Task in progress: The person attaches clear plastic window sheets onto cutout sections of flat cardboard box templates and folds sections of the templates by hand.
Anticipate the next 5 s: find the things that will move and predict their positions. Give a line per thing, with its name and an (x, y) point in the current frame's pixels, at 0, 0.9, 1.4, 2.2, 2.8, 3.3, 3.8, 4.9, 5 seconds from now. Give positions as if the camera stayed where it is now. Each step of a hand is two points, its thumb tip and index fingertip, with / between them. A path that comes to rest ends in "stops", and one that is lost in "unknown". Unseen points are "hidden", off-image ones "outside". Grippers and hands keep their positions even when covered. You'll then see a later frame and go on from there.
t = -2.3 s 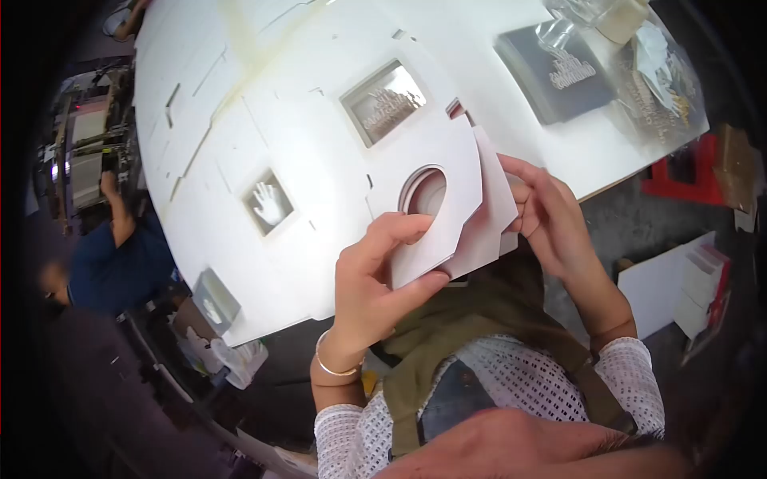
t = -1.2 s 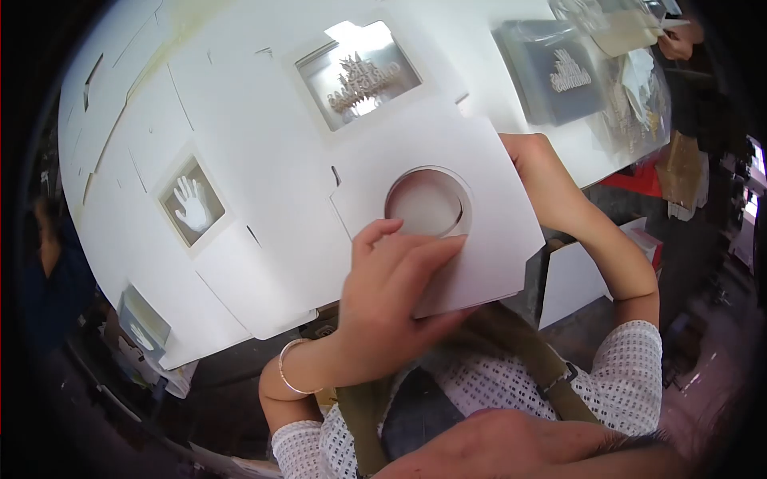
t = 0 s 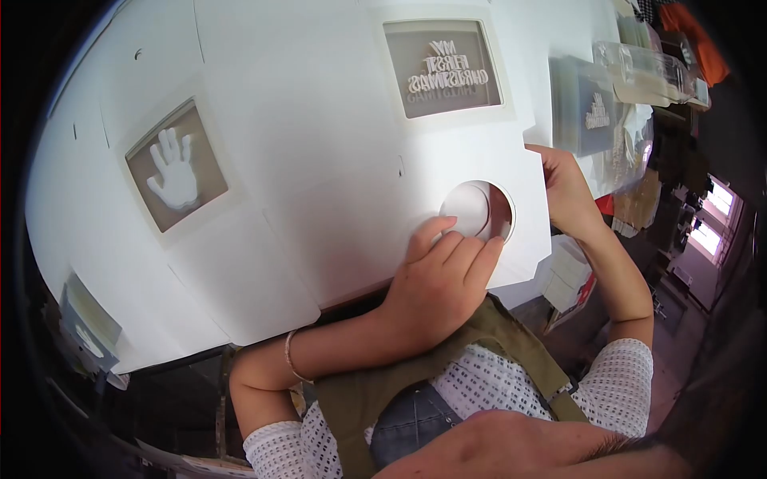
white die-cut cardboard box template: (312, 126) (311, 128) (314, 122) (304, 122) (296, 115) (296, 114) (287, 116) (259, 134) (275, 120)
left hand: (479, 271)/(495, 244) (476, 281)/(494, 247) (476, 281)/(498, 248) (470, 279)/(485, 234) (481, 280)/(493, 243) (468, 273)/(477, 249) (134, 333)/(96, 329) (111, 286)/(88, 277) (104, 272)/(86, 261)
right hand: (504, 189)/(496, 166) (505, 184)/(501, 175) (506, 187)/(503, 171) (548, 196)/(540, 190) (532, 221)/(531, 208) (529, 212)/(525, 207) (529, 211)/(526, 187) (540, 143)/(538, 114) (535, 120)/(530, 96)

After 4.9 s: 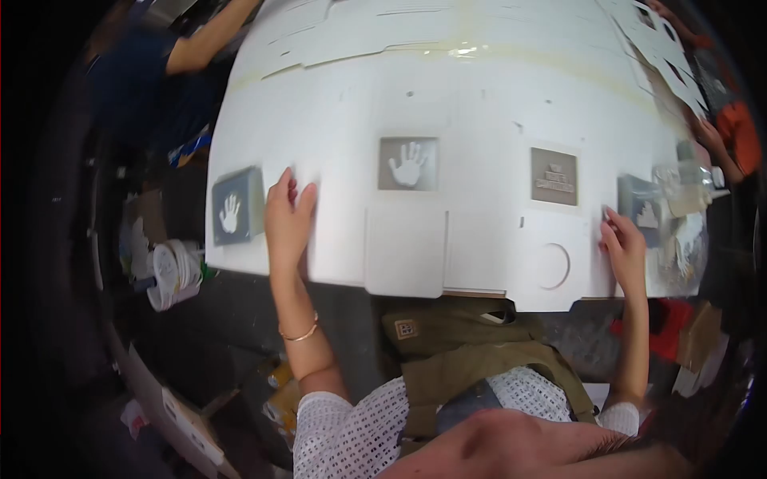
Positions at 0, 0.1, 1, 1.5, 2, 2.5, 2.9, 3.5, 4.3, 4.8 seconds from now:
white die-cut cardboard box template: (342, 26) (342, 26) (352, 19) outside (459, 145) (449, 172) (466, 176) stops
left hand: (309, 189)/(290, 174) (309, 180)/(293, 166) (292, 59)/(299, 63) outside (234, 108)/(249, 96) (258, 125)/(276, 113) (312, 136)/(304, 127) (308, 152)/(294, 138) (326, 165)/(318, 144) (536, 315)/(551, 284)
right hand: (603, 227)/(604, 211) (601, 212)/(601, 199) (579, 182)/(578, 153) (583, 144)/(569, 135) (686, 224)/(647, 193) (593, 266)/(591, 246) (580, 284)/(592, 252) (583, 282)/(594, 250) (659, 216)/(664, 213) (664, 210)/(663, 216)

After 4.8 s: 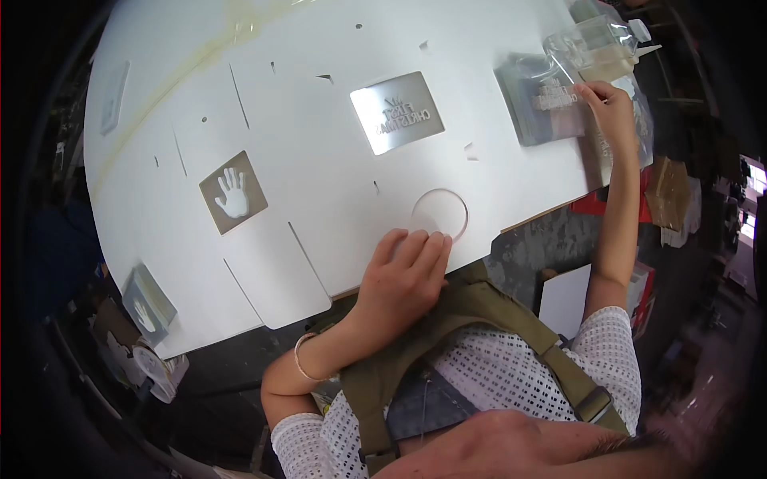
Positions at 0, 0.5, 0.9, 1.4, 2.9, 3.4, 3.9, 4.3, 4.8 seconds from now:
clear sheet with Christmas lettering: (551, 96) (455, 113) (400, 105) (394, 110) stops
clear sheet with white handprint: hidden hidden hidden hidden (152, 300) (156, 310) (207, 232) (216, 200) (219, 199)
left hand: (443, 283)/(444, 243) (434, 265)/(432, 219) (396, 222)/(380, 176) (389, 217)/(379, 176) (136, 316)/(136, 316) (140, 319)/(134, 308) (197, 254)/(195, 238) (208, 269)/(197, 254) (227, 269)/(216, 256)
right hand: (576, 87)/(577, 93) (507, 101)/(499, 94) (445, 95)/(438, 91) (441, 101)/(435, 95) (454, 113)/(442, 101) (278, 208)/(255, 196) (233, 177)/(232, 176) (246, 145)/(243, 145) (246, 150)/(246, 148)

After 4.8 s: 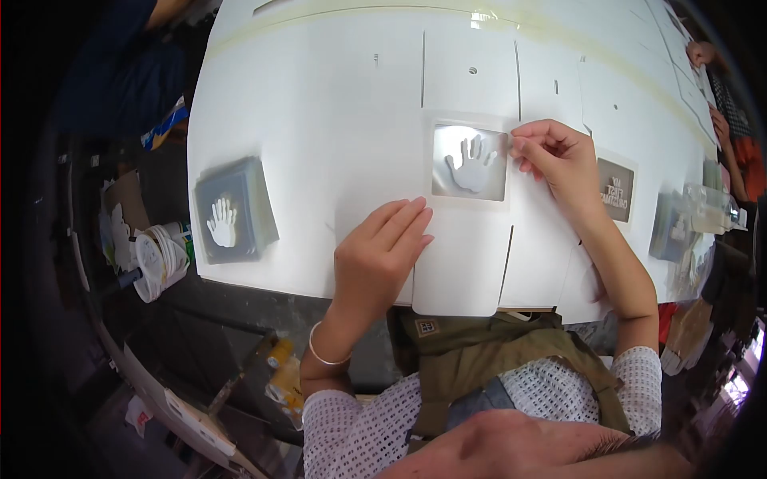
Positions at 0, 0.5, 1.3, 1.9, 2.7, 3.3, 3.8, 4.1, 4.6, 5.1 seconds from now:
white die-cut cardboard box template: outside outside outside hidden (527, 167) (515, 167) (518, 170) (516, 172) stops
right hand: (520, 141)/(516, 137) (516, 148)/(515, 142) (626, 179)/(626, 166) (662, 169)/(635, 150) (637, 308)/(643, 281) (623, 300)/(630, 271) (622, 304)/(630, 273) (623, 302)/(633, 274) (692, 228)/(697, 222) (698, 230)/(699, 228)

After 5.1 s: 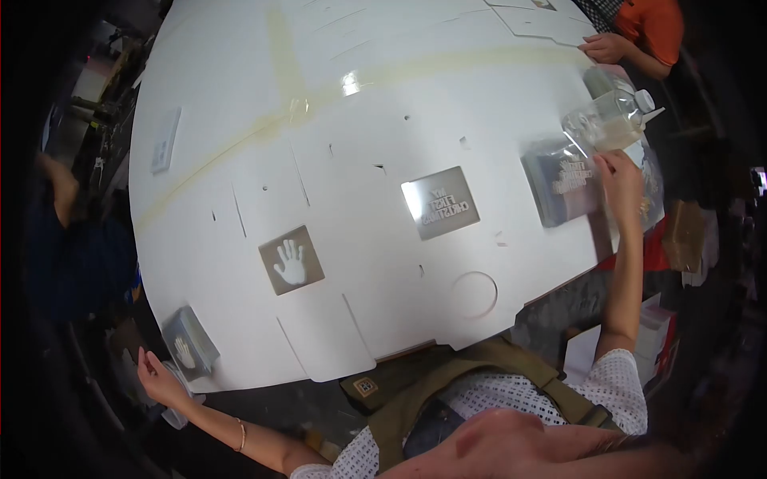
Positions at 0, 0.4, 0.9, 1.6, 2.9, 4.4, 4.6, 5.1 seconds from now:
clear sheet with Christmas lettering: (569, 177) (471, 207) (449, 204) (442, 205) stops
clear sheet with white handprint: hidden (183, 347) (183, 347) (182, 346) (289, 263) stops
left hand: (150, 353)/(141, 349) (168, 355)/(164, 355) (166, 343)/(163, 342) (164, 345)/(160, 346) (231, 319)/(223, 306) (283, 325)/(273, 313) (264, 325)/(255, 305) (171, 155)/(176, 152)
right hand: (599, 159)/(601, 155) (503, 183)/(498, 178) (475, 180)/(470, 177) (475, 186)/(472, 182) (308, 237)/(307, 237) (312, 239)/(292, 222) (338, 230)/(315, 220) (432, 186)/(421, 181)

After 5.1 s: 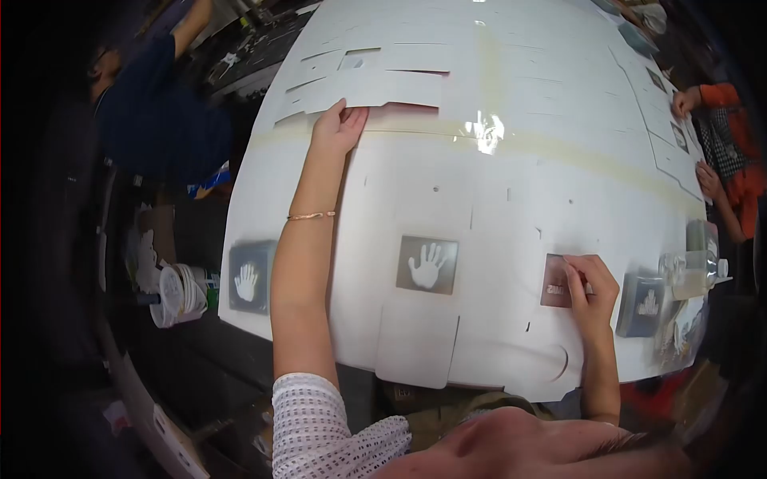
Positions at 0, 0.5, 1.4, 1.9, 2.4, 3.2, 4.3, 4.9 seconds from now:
white die-cut cardboard box template: (366, 74) (389, 114) (479, 274) (480, 274) (480, 276) (498, 276) stops
clear sheet with Christmas lettering: hidden hidden hidden hidden hidden (645, 299) (572, 284) (566, 281)
left hand: (344, 97)/(348, 97) (207, 157)/(232, 119) (328, 251)/(326, 238) (323, 247)/(318, 230) (330, 253)/(323, 237) (324, 247)/(319, 235) (231, 266)/(220, 261) (228, 265)/(216, 262)
right hand: (577, 267)/(573, 260) (635, 247)/(596, 236) (568, 390)/(592, 358) (566, 387)/(593, 357) (565, 388)/(590, 357) (661, 296)/(664, 299) (598, 280)/(595, 277) (592, 281)/(591, 276)

